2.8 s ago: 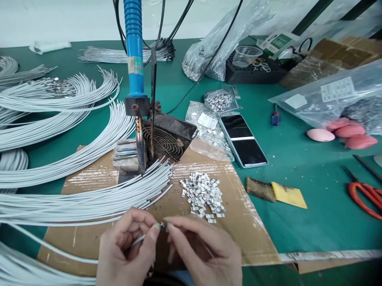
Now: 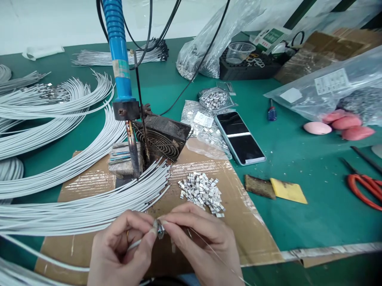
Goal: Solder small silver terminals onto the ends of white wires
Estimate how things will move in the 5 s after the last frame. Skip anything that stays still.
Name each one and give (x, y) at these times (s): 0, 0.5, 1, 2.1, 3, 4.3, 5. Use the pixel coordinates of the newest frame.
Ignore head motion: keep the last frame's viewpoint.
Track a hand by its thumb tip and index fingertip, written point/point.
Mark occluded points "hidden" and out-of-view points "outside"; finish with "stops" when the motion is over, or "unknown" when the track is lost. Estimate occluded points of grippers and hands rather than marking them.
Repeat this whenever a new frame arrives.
white wire: (133, 243) (135, 243) (131, 227) (118, 199) stops
small silver terminal: (161, 228) (160, 230) (159, 212) (141, 182) stops
thin solder wire: (215, 253) (213, 256) (187, 230) (172, 212) stops
right hand: (162, 222)/(156, 218) (163, 225)/(156, 219) (186, 208)/(165, 194) (151, 189)/(155, 203) (154, 187)/(156, 200) (152, 186)/(154, 199) (151, 188)/(152, 199)

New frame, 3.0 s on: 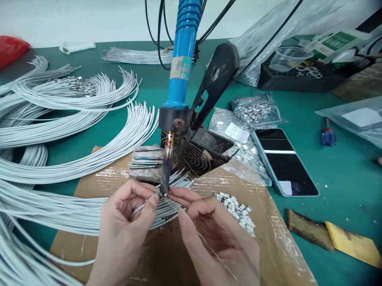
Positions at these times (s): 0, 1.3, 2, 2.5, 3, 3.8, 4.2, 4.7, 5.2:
white wire: (138, 210) (138, 210) (138, 211) (138, 211) (138, 211) (139, 212) (138, 212) (140, 221) (159, 249)
small silver terminal: (164, 195) (165, 195) (165, 196) (166, 196) (166, 196) (166, 196) (164, 197) (166, 203) (172, 233)
thin solder wire: (209, 247) (209, 247) (210, 248) (210, 250) (209, 249) (207, 251) (204, 253) (215, 257) (222, 276)
left hand: (161, 196)/(156, 202) (161, 198)/(156, 204) (160, 198)/(156, 204) (160, 199)/(157, 205) (160, 199)/(157, 205) (159, 198)/(159, 206) (158, 198)/(157, 206) (160, 205)/(156, 213) (175, 245)/(163, 247)
right hand: (180, 207)/(185, 225) (178, 206)/(182, 223) (177, 207)/(180, 223) (178, 207)/(179, 222) (177, 208)/(178, 221) (176, 207)/(175, 218) (175, 208)/(173, 220) (187, 205)/(185, 207) (178, 214)/(179, 239)

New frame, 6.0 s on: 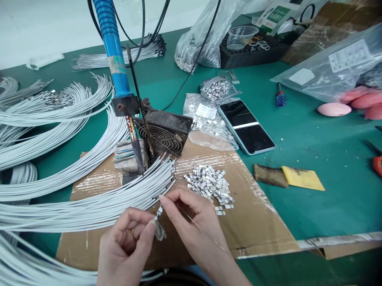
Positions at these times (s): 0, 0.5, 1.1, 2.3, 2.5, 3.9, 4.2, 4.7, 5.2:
white wire: (152, 222) (144, 213) (133, 191) (131, 188) stops
small silver terminal: (159, 211) (156, 203) (148, 182) (146, 176) stops
thin solder wire: (200, 228) (196, 224) (187, 206) (179, 197) (180, 199) (188, 207) (192, 201) (182, 206) (181, 205)
left hand: (165, 218)/(155, 225) (158, 207)/(150, 211) (146, 180)/(142, 188) (142, 172)/(142, 187) (146, 172)/(142, 186) (144, 173)/(143, 186) (146, 174)/(143, 187) (143, 172)/(145, 187) (142, 172)/(144, 187)
right hand: (161, 195)/(165, 216) (160, 194)/(161, 209) (153, 178)/(151, 192) (150, 169)/(152, 189) (150, 170)/(153, 189) (162, 168)/(153, 180) (176, 174)/(176, 190) (164, 179)/(165, 194) (160, 177)/(162, 192)

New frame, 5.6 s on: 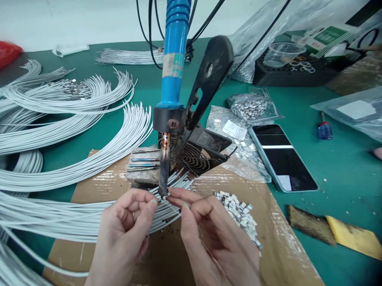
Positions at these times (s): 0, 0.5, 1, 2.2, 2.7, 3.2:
white wire: (143, 208) (143, 209) (141, 223) (143, 235) (135, 238) (129, 242)
small silver terminal: (166, 195) (166, 195) (166, 198) (166, 209) (154, 223) (141, 237)
thin solder wire: (210, 253) (211, 254) (209, 247) (280, 251) hidden hidden
yellow pad: (356, 238) (356, 238) (356, 238) (356, 238) (356, 238) (345, 232)
left hand: (161, 195)/(156, 209) (165, 196)/(158, 209) (161, 207)/(158, 213) (160, 219)/(158, 225) unknown
right hand: (184, 204)/(184, 228) (185, 206)/(183, 227) (184, 199)/(169, 197) (295, 224)/(232, 211) (366, 233)/(379, 252) (355, 233)/(379, 230)

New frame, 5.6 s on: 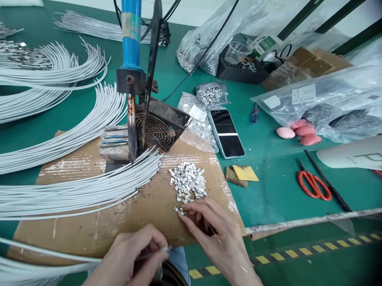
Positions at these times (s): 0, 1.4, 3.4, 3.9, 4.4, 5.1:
white wire: (145, 256) (130, 246) (136, 241) (134, 241) (135, 240) (131, 229)
thin solder wire: (220, 241) (203, 247) (194, 256) (207, 241) (192, 243) (205, 230)
small silver terminal: (181, 212) (156, 227) (157, 221) (161, 228) (156, 224) (162, 214)
left hand: (163, 239)/(164, 254) (149, 227)/(149, 241) (160, 215)/(150, 224) (147, 217)/(146, 230) (148, 212)/(144, 226) (162, 206)/(148, 218)
right hand: (184, 212)/(183, 212) (158, 225)/(151, 221) (159, 222)/(151, 222) (162, 219)/(151, 220) (155, 215)/(148, 220) (161, 207)/(158, 210)

